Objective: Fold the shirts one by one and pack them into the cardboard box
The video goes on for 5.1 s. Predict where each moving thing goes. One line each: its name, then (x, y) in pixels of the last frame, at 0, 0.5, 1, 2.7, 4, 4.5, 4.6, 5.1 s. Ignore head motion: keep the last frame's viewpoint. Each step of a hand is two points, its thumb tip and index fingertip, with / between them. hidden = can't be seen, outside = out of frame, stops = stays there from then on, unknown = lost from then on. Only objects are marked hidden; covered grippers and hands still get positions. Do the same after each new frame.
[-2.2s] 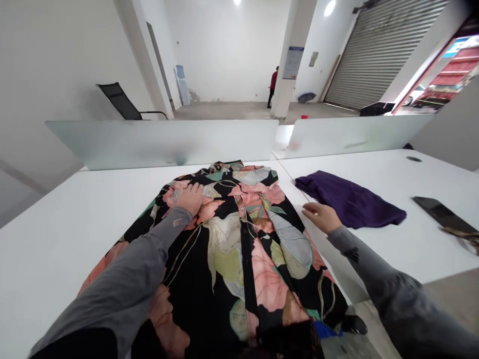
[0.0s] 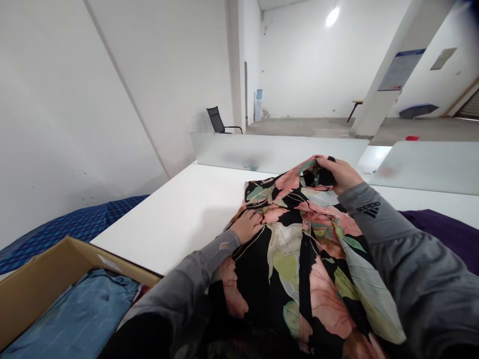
black floral shirt: (288, 239) (291, 239) (290, 245) (294, 248) (296, 247) (298, 252) stops
left hand: (263, 228)/(264, 220) (261, 222)/(260, 216) (216, 274)/(208, 275) (239, 310)/(241, 303) (243, 262)/(237, 247) (214, 303)/(237, 293) (218, 307)/(241, 298) (226, 316)/(240, 313)

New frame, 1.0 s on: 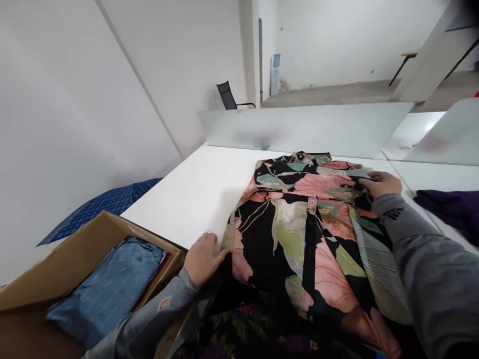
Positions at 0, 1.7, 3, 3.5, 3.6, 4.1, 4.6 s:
black floral shirt: (299, 224) (304, 228) (306, 227) (307, 231) stops
left hand: (225, 247)/(217, 247) (245, 278)/(247, 273) (250, 238)/(245, 224) (222, 271)/(243, 264) (226, 274)/(247, 268) (232, 282)/(246, 281) (231, 280)/(247, 277)
right hand: (359, 180)/(367, 177) (367, 193)/(374, 184) unknown

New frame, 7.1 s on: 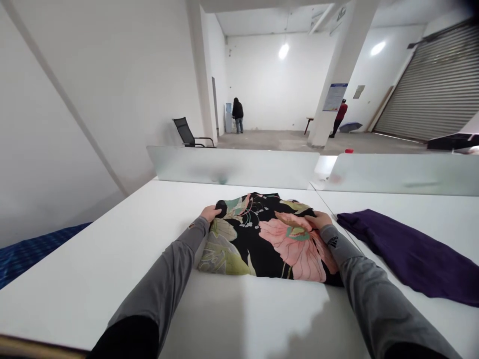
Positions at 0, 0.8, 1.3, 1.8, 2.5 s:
black floral shirt: (263, 237) (267, 261) (254, 279) (258, 296) (241, 262)
left hand: (226, 208)/(224, 210) (201, 236)/(206, 225) outside outside (192, 249)/(194, 254)
right hand: (306, 217)/(308, 219) (317, 285)/(317, 263) (349, 322)/(315, 295) unknown

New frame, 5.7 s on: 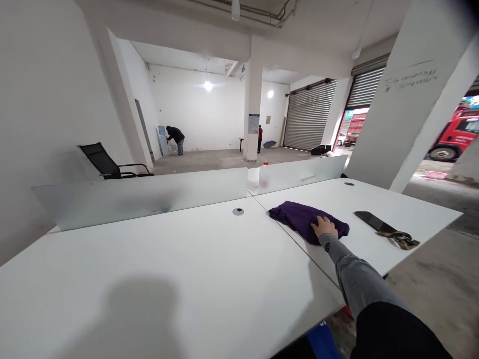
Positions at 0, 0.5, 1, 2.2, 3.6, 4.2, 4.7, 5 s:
purple button-up shirt: (305, 219) (305, 222) (270, 233) (229, 282) (228, 301) (229, 301) (241, 291) (219, 259)
right hand: (313, 223)/(317, 217) (312, 226)/(315, 223) (244, 258)/(239, 260) (261, 229)/(253, 223) (270, 235)/(266, 231) (265, 227)/(262, 225) (315, 166)/(310, 164) unknown

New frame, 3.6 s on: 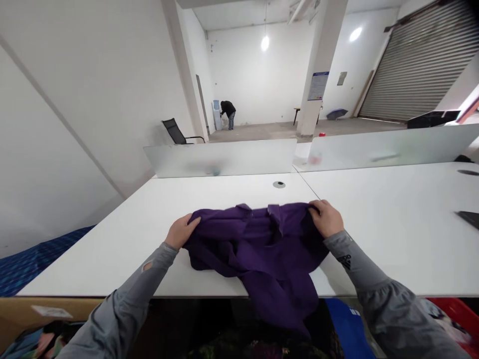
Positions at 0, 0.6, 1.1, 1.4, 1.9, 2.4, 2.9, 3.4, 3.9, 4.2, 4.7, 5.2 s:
purple button-up shirt: (258, 249) (259, 247) (268, 232) (255, 216) (253, 230) (248, 226) (249, 222) (255, 258) (257, 240) (252, 234) (251, 235) (249, 240)
left hand: (200, 219)/(200, 223) (189, 200)/(188, 198) (151, 152)/(153, 148) (182, 133)/(186, 130) (236, 226)/(240, 209) (161, 189)/(160, 186) (196, 232)/(198, 230) (198, 246)/(204, 241) (221, 188)/(224, 187) (216, 189)/(216, 182) (237, 234)/(231, 227) (230, 238)/(232, 237)
right hand: (309, 209)/(305, 206) (305, 200)/(301, 198) (386, 128)/(380, 127) unknown

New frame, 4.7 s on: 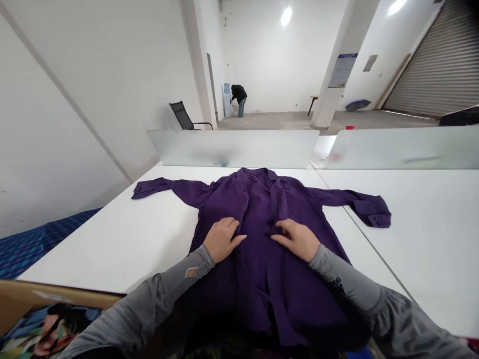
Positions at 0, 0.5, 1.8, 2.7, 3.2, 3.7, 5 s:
purple button-up shirt: (260, 237) (259, 244) (261, 241) (247, 222) (251, 223) (248, 221) (253, 222)
left hand: (246, 236)/(240, 227) (238, 242)/(240, 240) (256, 308)/(250, 306) (192, 182)/(191, 180) (189, 184)/(188, 185) (191, 179)/(188, 180) (250, 200)/(249, 190)
right hand: (273, 238)/(275, 229) (277, 244)/(273, 235) (277, 309)/(282, 314) (238, 182)/(242, 182) (250, 180)/(255, 182) (259, 173)/(258, 173) unknown

